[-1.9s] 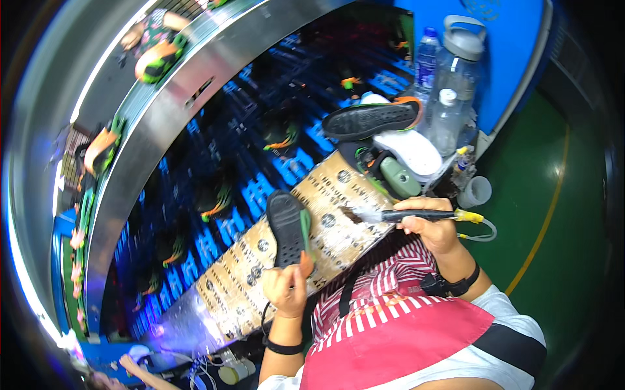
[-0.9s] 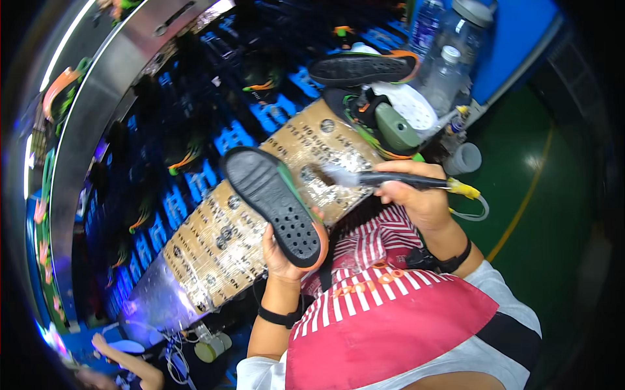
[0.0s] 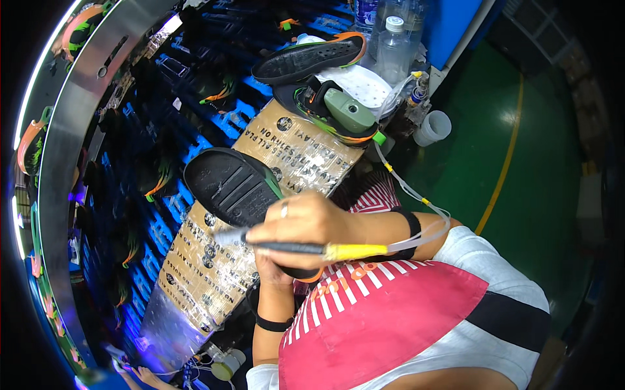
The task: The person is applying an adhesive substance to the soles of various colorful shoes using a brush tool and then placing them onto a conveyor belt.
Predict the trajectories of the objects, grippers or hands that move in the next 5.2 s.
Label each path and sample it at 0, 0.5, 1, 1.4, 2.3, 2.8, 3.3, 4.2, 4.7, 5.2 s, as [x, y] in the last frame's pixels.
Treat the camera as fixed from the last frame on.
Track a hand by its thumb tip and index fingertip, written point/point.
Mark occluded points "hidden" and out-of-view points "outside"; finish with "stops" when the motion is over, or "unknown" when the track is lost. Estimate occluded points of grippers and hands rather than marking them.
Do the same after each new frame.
black shoe sole with orange and green trim: [250, 207] [231, 209] [199, 216] [221, 202] [179, 228] [221, 192] [271, 200] [183, 200] [237, 220] [265, 213]
glue brush with yellow tape and hose: [293, 248] [291, 244] [297, 261] [284, 249] [303, 256] [307, 261] [317, 260] [322, 221] [322, 191] [285, 174]
left hand: [251, 234]/[272, 212] [233, 236]/[259, 213] [208, 240]/[229, 204] [238, 240]/[260, 210] [194, 258]/[211, 212] [209, 234]/[228, 207] [235, 214]/[254, 217] [190, 227]/[198, 204] [215, 244]/[238, 215] [235, 246]/[270, 211]
right hand: [269, 241]/[255, 229] [270, 248]/[259, 236] [278, 278]/[261, 264] [262, 244]/[252, 229] [286, 277]/[270, 267] [295, 275]/[280, 271] [303, 275]/[286, 274] [307, 245]/[290, 232] [300, 210]/[289, 195] [261, 173]/[262, 160]

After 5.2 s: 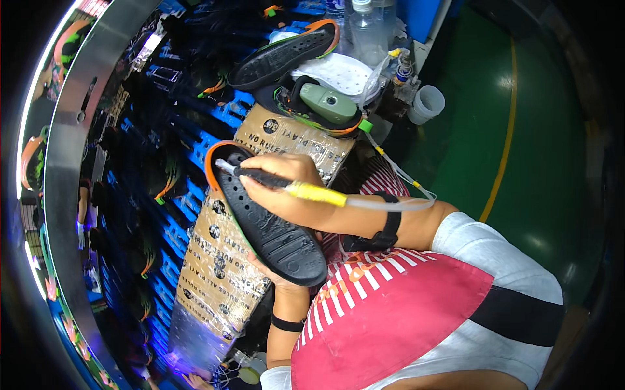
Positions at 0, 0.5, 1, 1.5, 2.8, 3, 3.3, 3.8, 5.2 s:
black shoe sole with orange and green trim: [266, 216] [263, 219] [250, 202] [204, 214] [196, 208] [229, 202] [257, 210] [262, 230] [210, 209]
glue brush with yellow tape and hose: [271, 180] [271, 188] [263, 233] [275, 248] [310, 264] [310, 259] [316, 263] [326, 276] [334, 164]
left hand: [241, 253]/[271, 214] [245, 251]/[264, 216] [242, 261]/[254, 221] [208, 265]/[221, 212] [184, 271]/[198, 213] [189, 252]/[211, 210] [213, 233]/[235, 214] [218, 236]/[239, 224] [187, 261]/[198, 217]
right hand: [246, 183]/[246, 170] [246, 196]/[243, 179] [249, 223]/[241, 211] [258, 269]/[243, 257] [303, 287]/[283, 281] [300, 278]/[282, 274] [305, 276]/[290, 281] [309, 273]/[294, 277] [310, 179]/[299, 158]

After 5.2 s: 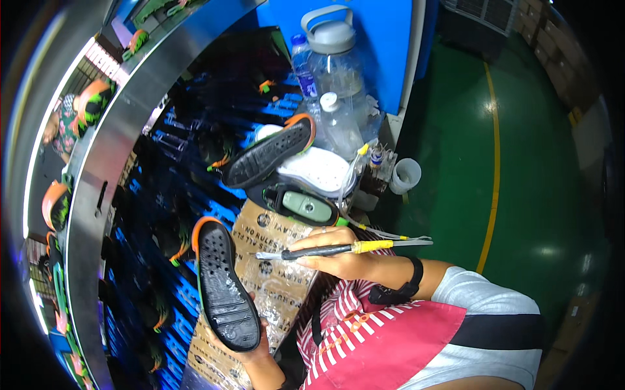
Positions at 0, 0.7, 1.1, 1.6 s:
black shoe sole with orange and green trim: [225, 285] [162, 17] stops
glue brush with yellow tape and hose: [320, 251] [371, 218] [368, 237] [361, 235]
black shoe sole with orange and green trim: [93, 103] [93, 103] [85, 101] [85, 265]
left hand: [206, 325]/[214, 291] [148, 24]/[137, 31] [87, 104]/[67, 107] [130, 347]/[105, 335]
right hand: [303, 263]/[293, 248] [353, 234]/[342, 221] [352, 261]/[336, 245] [351, 251]/[334, 238]

